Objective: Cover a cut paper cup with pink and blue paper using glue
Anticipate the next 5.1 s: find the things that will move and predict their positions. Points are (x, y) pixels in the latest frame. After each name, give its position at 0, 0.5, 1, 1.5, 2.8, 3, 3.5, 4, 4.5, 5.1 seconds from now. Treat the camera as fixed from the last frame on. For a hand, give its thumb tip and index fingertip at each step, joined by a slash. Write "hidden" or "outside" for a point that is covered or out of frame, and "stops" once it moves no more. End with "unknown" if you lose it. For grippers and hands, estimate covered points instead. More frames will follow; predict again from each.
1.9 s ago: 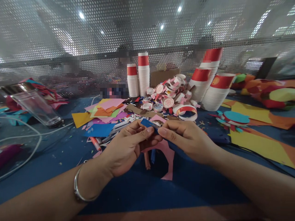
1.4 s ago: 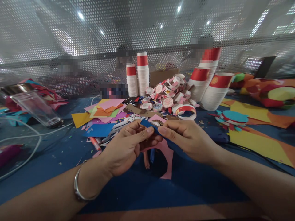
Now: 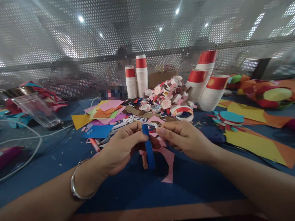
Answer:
blue paper strip: (149, 147) (142, 146) (136, 144) (145, 128) (138, 142) (144, 142) (145, 130) (142, 127) (125, 132) (125, 139)
left hand: (152, 136)/(149, 135) (151, 131)/(143, 133) (149, 128)/(145, 133) (150, 131)/(148, 135) (147, 130)/(143, 134) (146, 129)/(142, 127) (141, 131)/(133, 127) (139, 129)/(141, 121) (130, 127)/(126, 125) (129, 134)/(131, 128)
right hand: (156, 129)/(170, 144) (157, 127)/(174, 140) (156, 128)/(171, 142) (155, 130)/(170, 143) (156, 126)/(172, 139) (157, 125)/(166, 137) (153, 129)/(163, 138) (150, 134)/(155, 137) (148, 132)/(154, 137) (150, 134)/(156, 138)

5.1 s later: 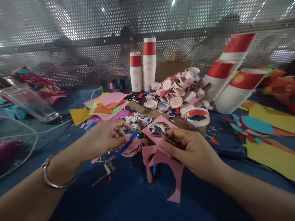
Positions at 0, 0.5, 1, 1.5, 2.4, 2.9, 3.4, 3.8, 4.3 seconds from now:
blue paper strip: (127, 143) (132, 136) (137, 134) (144, 131) (135, 151) (155, 159) (163, 165) (160, 165) (133, 155)
small scissors: (170, 139) (170, 140) (173, 141) (173, 141) (172, 138) (170, 138) (169, 136) (168, 135) (167, 133)
left hand: (131, 139)/(134, 129) (131, 141)/(133, 133) (134, 135)/(132, 135) (143, 123)/(136, 124) (154, 137)/(152, 142) (163, 140)/(157, 140) (166, 143)/(160, 149) (165, 142)/(156, 148) (156, 140)/(149, 147)
right hand: (158, 144)/(163, 148) (158, 145)/(163, 148) (159, 143)/(160, 146) (156, 142)/(163, 148) (160, 141)/(165, 150) (162, 136)/(165, 150) (160, 135)/(171, 152) (161, 135)/(167, 154) (163, 136)/(174, 150)

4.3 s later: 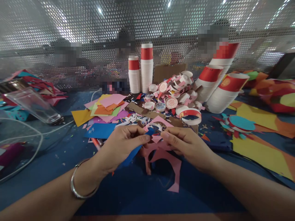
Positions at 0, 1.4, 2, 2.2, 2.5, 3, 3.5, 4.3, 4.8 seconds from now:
blue paper strip: (135, 151) (145, 139) (151, 144) (152, 147) (148, 140) (148, 132) (125, 120) (124, 125) (156, 134)
small scissors: (163, 131) (161, 135) (166, 140) (168, 143) (169, 137) (169, 135) (173, 130) (168, 141) (176, 140)
left hand: (154, 137)/(148, 144) (142, 143)/(141, 144) (149, 147)/(147, 149) (151, 147)/(147, 149) (143, 132)/(135, 137) (144, 128)/(145, 131) (132, 117)/(131, 121) (130, 115)/(122, 130) (155, 125)/(153, 139)
right hand: (160, 133)/(170, 146) (156, 140)/(173, 153) (155, 147)/(167, 151) (155, 149)/(164, 152) (158, 146)/(165, 148) (159, 144)/(164, 146) (161, 135)/(168, 140) (157, 147)/(160, 150) (160, 144)/(165, 147)

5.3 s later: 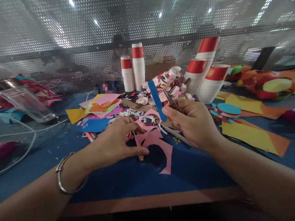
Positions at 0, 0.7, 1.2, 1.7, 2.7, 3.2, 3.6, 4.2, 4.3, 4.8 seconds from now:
blue paper strip: (157, 101) (156, 103) (155, 105) (155, 104) (151, 108) (141, 130) (147, 145) stops
small scissors: (172, 103) (171, 103) (168, 105) (170, 109) (165, 111) (159, 124) (153, 115) stops
large pink paper scrap with round cutout: (159, 145) (118, 109) (86, 116) stops
small brown cardboard piece: hidden hidden hidden hidden (125, 107) (122, 111) (137, 117) (144, 124) (143, 124) (142, 120)
left hand: (148, 149)/(144, 135) (112, 104)/(107, 107) unknown
right hand: (161, 108)/(168, 115) (159, 109)/(166, 115) (159, 110)/(166, 116) (156, 113)/(161, 116) (154, 115)/(162, 121) (147, 130)/(159, 137) (148, 115)/(159, 131) (146, 121)/(154, 136) (146, 121)/(154, 136) (148, 117)/(157, 127)

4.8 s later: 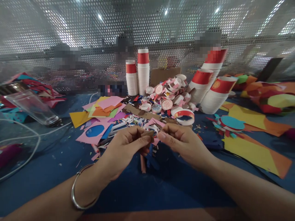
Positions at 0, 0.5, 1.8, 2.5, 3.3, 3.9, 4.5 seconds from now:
small scissors: (159, 130) (163, 140) (166, 145) (163, 143) (166, 133) (166, 138) (164, 146)
small brown cardboard piece: (148, 135) (152, 143) (154, 145) (152, 148) (145, 134) (138, 141) (136, 161)
left hand: (154, 136)/(149, 141) (161, 144)/(154, 152) (162, 146)/(155, 156) (160, 148)/(155, 153) (145, 132)/(149, 138) (140, 140)/(140, 138) (137, 161)/(133, 161)
right hand: (155, 135)/(163, 143) (155, 146)/(161, 150) (159, 152)/(164, 155) (157, 149)/(164, 154) (159, 138)/(168, 146) (162, 143)/(167, 147) (163, 149)/(162, 144)

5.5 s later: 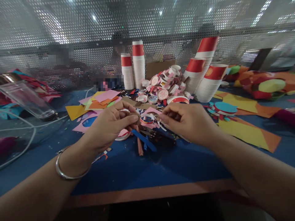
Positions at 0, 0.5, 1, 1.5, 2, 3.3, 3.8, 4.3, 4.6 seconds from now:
small brown cardboard piece: (135, 118) (133, 116) (137, 118) (136, 119) (136, 117) (136, 123) (137, 122) (141, 125) (144, 126)
dark blue glue gun: (198, 121) (198, 121) (196, 121) (194, 120) hidden (194, 122) (181, 127) stops
left hand: (141, 117)/(136, 114) (137, 115)/(134, 111) (139, 122)/(138, 113) (141, 124)/(139, 114) (140, 120)/(138, 112) (139, 122)/(138, 116) (139, 124)/(140, 117) (144, 126)/(145, 120) (145, 128)/(146, 121)
right hand: (160, 117)/(164, 121) (188, 118)/(187, 118) unknown

